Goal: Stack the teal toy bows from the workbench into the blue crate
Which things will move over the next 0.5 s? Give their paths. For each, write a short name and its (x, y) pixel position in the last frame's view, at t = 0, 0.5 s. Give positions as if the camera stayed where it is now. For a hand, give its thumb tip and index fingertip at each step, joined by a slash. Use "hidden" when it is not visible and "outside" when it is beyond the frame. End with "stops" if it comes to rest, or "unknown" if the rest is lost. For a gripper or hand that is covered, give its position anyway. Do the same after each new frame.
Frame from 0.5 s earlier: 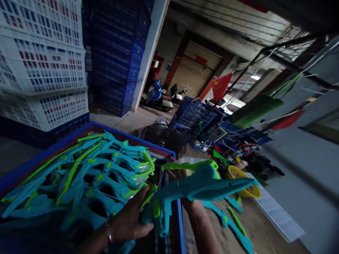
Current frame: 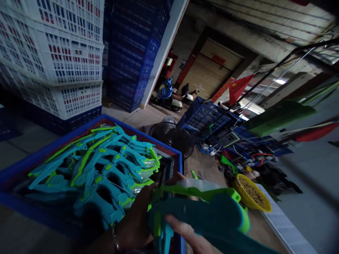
teal and green toy bow: (162, 220) (141, 172)
left hand: (160, 230)/(160, 183) (149, 184)/(154, 180)

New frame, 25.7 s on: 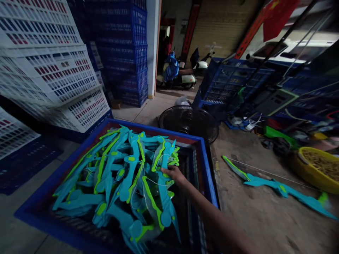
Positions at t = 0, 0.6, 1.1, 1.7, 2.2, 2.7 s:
teal and green toy bow: (163, 181) (156, 174) (156, 171) (160, 170) (159, 169) (158, 167)
right hand: (161, 165)/(161, 169) (156, 162)/(157, 165) (153, 170)/(160, 164) (157, 170)/(164, 166) (159, 170)/(163, 166) (160, 168)/(161, 163)

